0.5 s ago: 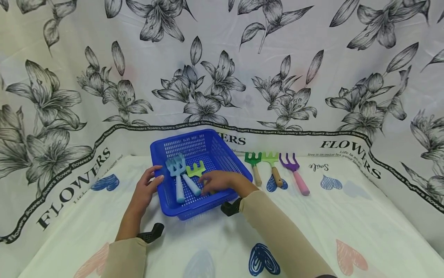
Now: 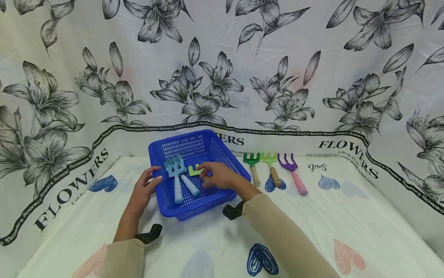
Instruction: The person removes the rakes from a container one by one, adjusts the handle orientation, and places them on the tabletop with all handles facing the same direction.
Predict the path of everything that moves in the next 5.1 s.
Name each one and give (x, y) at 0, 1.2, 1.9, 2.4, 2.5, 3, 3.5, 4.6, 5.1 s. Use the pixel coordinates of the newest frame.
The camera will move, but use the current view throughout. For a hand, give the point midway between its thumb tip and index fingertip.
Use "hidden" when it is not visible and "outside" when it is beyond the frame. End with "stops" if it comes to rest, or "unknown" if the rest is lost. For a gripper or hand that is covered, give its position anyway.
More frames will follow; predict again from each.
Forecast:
light green rake with wooden handle: (203, 172) (205, 163) (218, 152) (248, 147) (256, 148) (285, 157) (300, 168) (312, 169) (311, 171)
right hand: (194, 178) (208, 161) (230, 156) (259, 153) (267, 154) (294, 163) (308, 172) (321, 180) (318, 185)

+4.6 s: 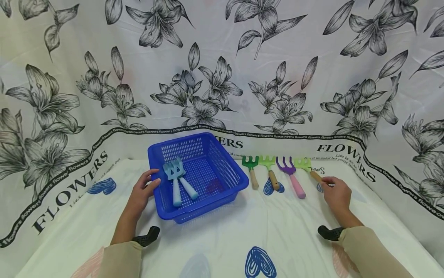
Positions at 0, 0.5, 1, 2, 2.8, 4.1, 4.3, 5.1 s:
right hand: (319, 183) (316, 188) (307, 178) (265, 166) (240, 167) (204, 170) (196, 168) (180, 177)

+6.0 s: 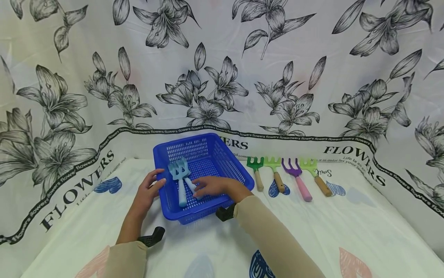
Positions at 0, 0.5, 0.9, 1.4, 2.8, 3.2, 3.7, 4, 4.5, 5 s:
light blue plastic rake: (187, 180) (187, 180) (189, 179) (189, 179) (190, 173) (190, 172) (191, 170) (192, 170) (195, 166) (203, 163)
light blue plastic rake: (181, 181) (181, 181) (185, 181) (186, 181) (186, 175) (187, 173) (188, 172) (189, 171) (185, 186) (190, 183)
right hand: (187, 191) (187, 194) (188, 194) (189, 193) (194, 177) (195, 170) (199, 169) (199, 166) (200, 164) (203, 160)

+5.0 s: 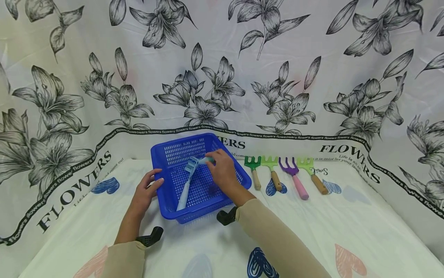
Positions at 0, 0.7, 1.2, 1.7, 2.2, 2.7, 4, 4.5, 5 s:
light blue plastic rake: (201, 162) (215, 153) (229, 149) (246, 147) (270, 150) (293, 155) (327, 168) (338, 171) (339, 172)
right hand: (200, 159) (221, 151) (242, 147) (261, 147) (284, 151) (308, 157) (346, 172) (357, 176) (360, 181)

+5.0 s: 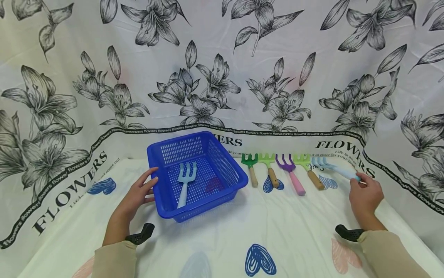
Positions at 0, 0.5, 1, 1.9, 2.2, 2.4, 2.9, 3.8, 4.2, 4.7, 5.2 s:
right hand: (355, 176) (347, 187) (347, 190) (344, 184) (335, 170) (325, 166) (295, 162) (253, 167) (234, 169) (215, 173) (190, 174)

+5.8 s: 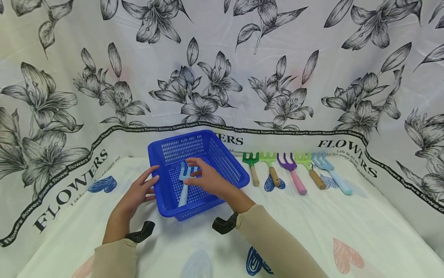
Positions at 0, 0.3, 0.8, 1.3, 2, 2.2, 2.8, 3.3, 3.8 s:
light blue plastic rake: (186, 184) (186, 184) (186, 184) (187, 182) (190, 181) (190, 180) (190, 172) (188, 170) (186, 170)
right hand: (179, 171) (171, 179) (168, 191) (169, 196) (170, 196) (171, 191) (176, 179) (184, 168) (188, 162)

